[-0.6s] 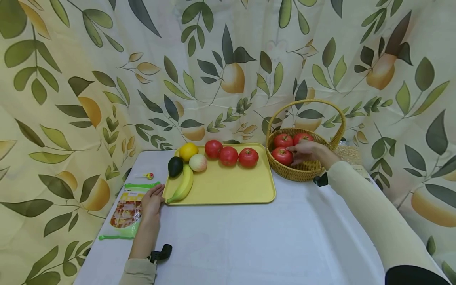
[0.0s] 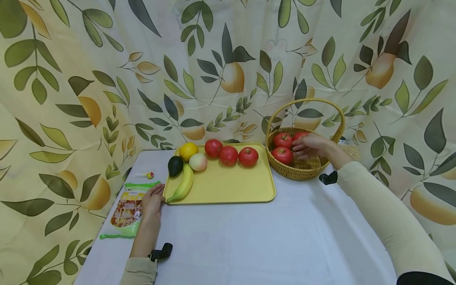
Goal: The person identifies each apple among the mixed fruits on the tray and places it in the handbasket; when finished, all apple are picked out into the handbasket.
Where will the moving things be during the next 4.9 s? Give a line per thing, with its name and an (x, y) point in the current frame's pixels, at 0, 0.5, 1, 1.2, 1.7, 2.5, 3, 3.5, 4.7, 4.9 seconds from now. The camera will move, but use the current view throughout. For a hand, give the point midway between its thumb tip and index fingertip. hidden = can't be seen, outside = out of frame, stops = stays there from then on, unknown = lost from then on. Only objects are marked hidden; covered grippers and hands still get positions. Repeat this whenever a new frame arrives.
red apple: (248, 157) (248, 157) (248, 157) (248, 157) (248, 157) (248, 157) (243, 170) (242, 173) (249, 163) (252, 161)
right hand: (300, 143) (288, 138) (269, 139) (264, 140) (255, 142) (255, 146) (251, 159) (249, 163) (257, 154) (259, 152)

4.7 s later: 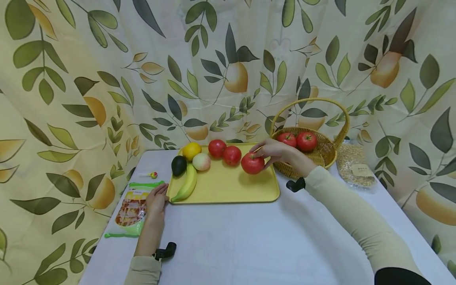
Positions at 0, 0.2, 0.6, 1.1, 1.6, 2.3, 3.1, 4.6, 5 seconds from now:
red apple: (252, 163) (256, 161) (260, 159) (267, 155) (279, 150) (296, 151) (305, 158) (293, 160) (292, 160)
right hand: (260, 154) (263, 152) (268, 150) (274, 146) (286, 142) (305, 141) (313, 148) (302, 153) (300, 155)

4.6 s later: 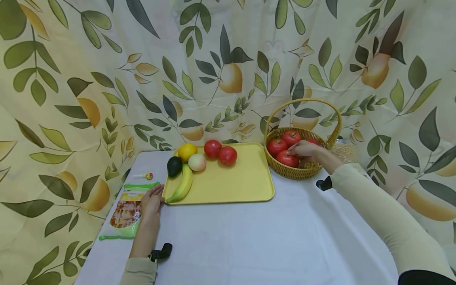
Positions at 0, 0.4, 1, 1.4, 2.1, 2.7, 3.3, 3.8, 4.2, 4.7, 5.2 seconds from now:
red apple: (227, 156) (227, 156) (227, 156) (227, 156) (227, 156) (227, 156) (227, 156) (227, 156) (227, 158) (216, 169) (213, 171)
right hand: (296, 153) (295, 154) (296, 148) (290, 142) (271, 142) (249, 148) (240, 148) (237, 148) (235, 149) (231, 157) (216, 158)

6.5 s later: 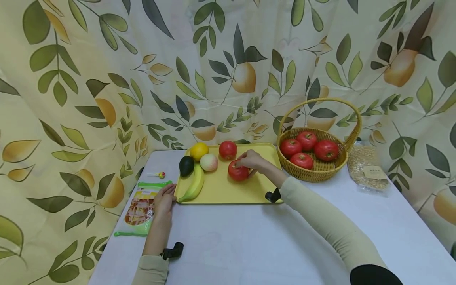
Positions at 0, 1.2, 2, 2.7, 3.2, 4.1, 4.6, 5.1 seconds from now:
red apple: (238, 171) (253, 163) (266, 158) (282, 152) (289, 150) (302, 147) (312, 148) (321, 153)
right hand: (244, 164) (259, 156) (273, 150) (289, 145) (296, 142) (311, 137) (321, 139) (327, 143)

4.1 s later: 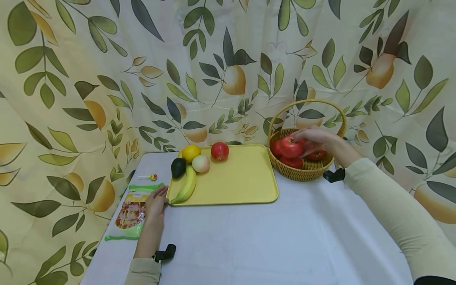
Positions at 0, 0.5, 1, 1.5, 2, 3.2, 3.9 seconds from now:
red apple: (291, 147) (301, 148) (309, 152) (314, 158) stops
right hand: (299, 137) (309, 139) (315, 143) (321, 151) (321, 152) (321, 146) (306, 136)

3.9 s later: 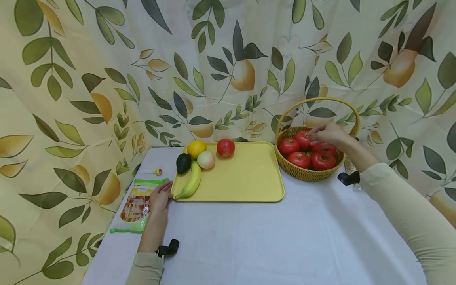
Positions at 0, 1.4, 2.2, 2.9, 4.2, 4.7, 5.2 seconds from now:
red apple: (225, 148) (225, 148) (225, 148) (225, 148) (226, 158) (226, 160) (227, 162)
right hand: (316, 136) (262, 140) (245, 143) (236, 137) (232, 148) (233, 154) (235, 155)

